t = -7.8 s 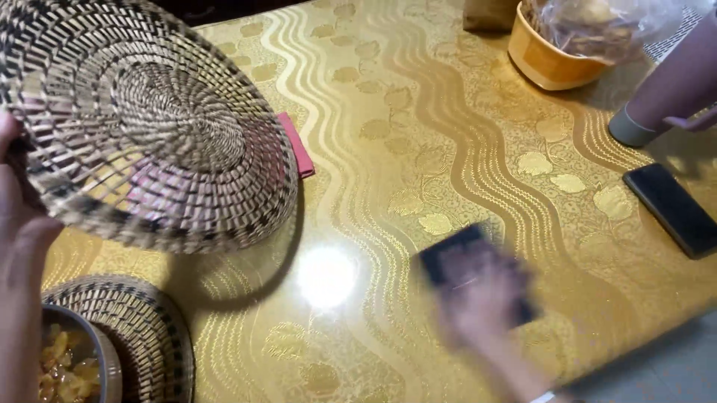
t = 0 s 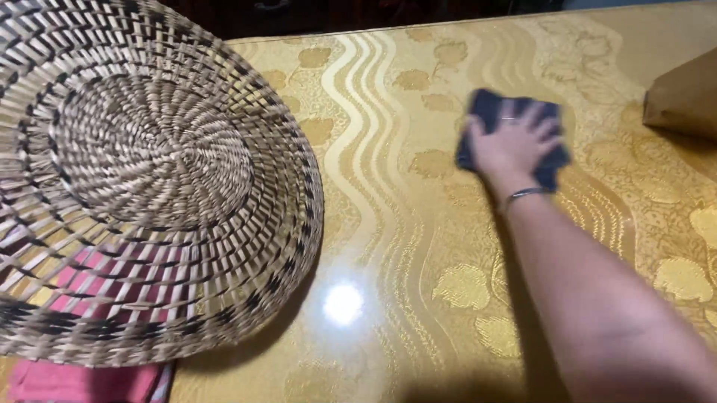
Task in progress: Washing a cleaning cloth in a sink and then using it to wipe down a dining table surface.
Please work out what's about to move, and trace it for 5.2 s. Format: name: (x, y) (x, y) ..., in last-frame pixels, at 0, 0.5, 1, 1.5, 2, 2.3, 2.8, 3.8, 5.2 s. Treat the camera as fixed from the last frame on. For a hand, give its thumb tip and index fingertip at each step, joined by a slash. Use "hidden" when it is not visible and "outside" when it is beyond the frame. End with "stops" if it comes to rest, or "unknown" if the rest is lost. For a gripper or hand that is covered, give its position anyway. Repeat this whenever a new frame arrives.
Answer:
dark cleaning cloth: (512, 140) (500, 94) (444, 277) (431, 292) (293, 202) (290, 212) (296, 215) (318, 175) (538, 105)
round woven placemat: hidden (179, 159) (397, 147) (431, 130) (431, 130) (431, 130) (431, 130) (431, 130) hidden
round woven placemat: hidden hidden (100, 143) (100, 143) (100, 143) (110, 151) (117, 144) outside (419, 142)
right hand: (463, 125)/(497, 107) (459, 103)/(470, 78) (431, 330)/(393, 311) (418, 292)/(399, 287) (291, 181)/(284, 181) (297, 197)/(292, 190) (309, 204)/(307, 192) (324, 149)/(319, 146) (513, 103)/(530, 93)

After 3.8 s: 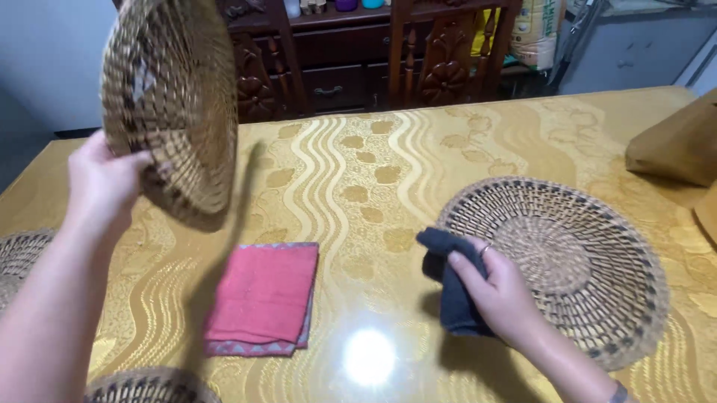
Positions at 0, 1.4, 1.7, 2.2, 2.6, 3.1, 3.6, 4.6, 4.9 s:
dark cleaning cloth: (457, 282) (644, 271) (564, 336) (438, 383) stops
round woven placemat: (174, 106) (511, 254) (525, 240) (525, 240) (525, 240) (525, 240) (525, 240) (525, 240) hidden
round woven placemat: (17, 260) (17, 260) (17, 260) (17, 260) (33, 300) (50, 283) (36, 161) (483, 201) (511, 252)
left hand: (149, 163)/(152, 134) (445, 274)/(405, 251) (408, 287)/(387, 274) (60, 334)/(34, 334) outside outside (6, 332)/(8, 339) (379, 235)/(364, 220) (425, 272)/(409, 256)
right hand: (457, 254)/(447, 245) (619, 257)/(636, 251) (514, 310)/(508, 291) (249, 335)/(269, 290) (110, 283)/(161, 272) (92, 284)/(119, 277) (40, 199)/(8, 166) (603, 247)/(621, 223) (630, 309)/(640, 293)

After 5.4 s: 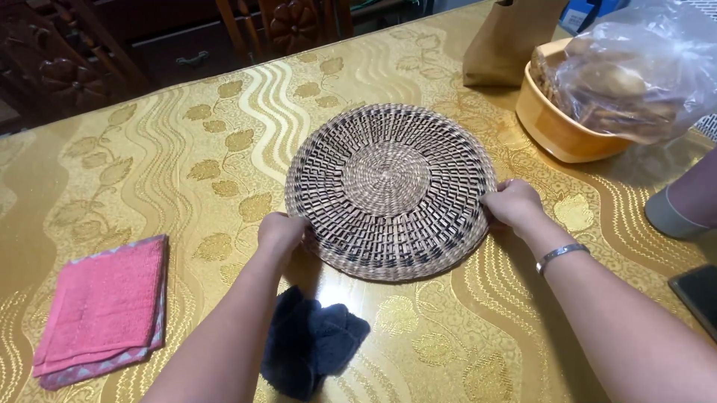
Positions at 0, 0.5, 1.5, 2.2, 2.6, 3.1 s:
round woven placemat: outside outside outside (229, 210) (318, 146) (386, 190)
frying pan with food: hidden hidden outside outside (141, 174) (246, 127)
left hand: (310, 227)/(299, 228) (270, 232)/(255, 225) outside outside outside (140, 293)/(148, 265)
right hand: (481, 204)/(490, 196) (391, 194)/(402, 164) (156, 402)/(163, 398) (373, 132)/(383, 116) (454, 74)/(457, 57) (486, 179)/(493, 173)

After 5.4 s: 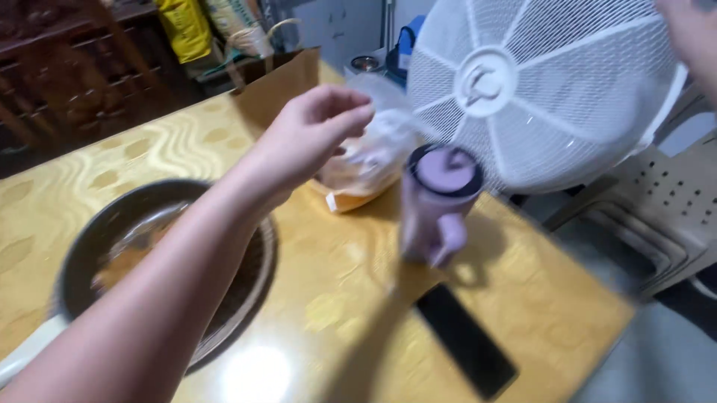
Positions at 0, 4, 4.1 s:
white mesh food cover: (538, 90) (157, 182) (181, 170)
left hand: (367, 114)/(369, 108) outside outside

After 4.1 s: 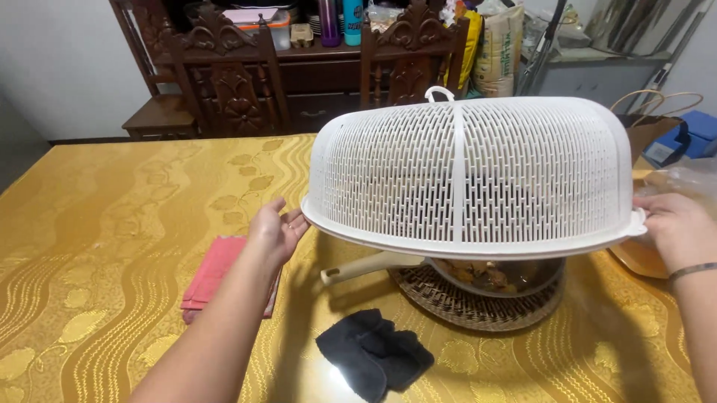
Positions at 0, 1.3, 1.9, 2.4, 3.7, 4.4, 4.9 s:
dark cleaning cloth: (374, 354) (305, 230) (337, 279) (321, 297) (313, 314) stops
white mesh food cover: (470, 176) (516, 192) (491, 180) (467, 218) (454, 241) (454, 239) (461, 253)
left hand: (283, 204)/(284, 202) (340, 234)/(339, 220) (346, 280)/(347, 263) (314, 290)/(313, 281) (360, 302)/(363, 305) (347, 275)/(378, 277) (343, 298)/(337, 312)
right hand: (633, 211)/(624, 197) (678, 224)/(657, 233) (644, 226)/(627, 209) (631, 271)/(627, 259) (617, 296)/(596, 291) (589, 309)/(576, 305) (596, 332)/(594, 332)

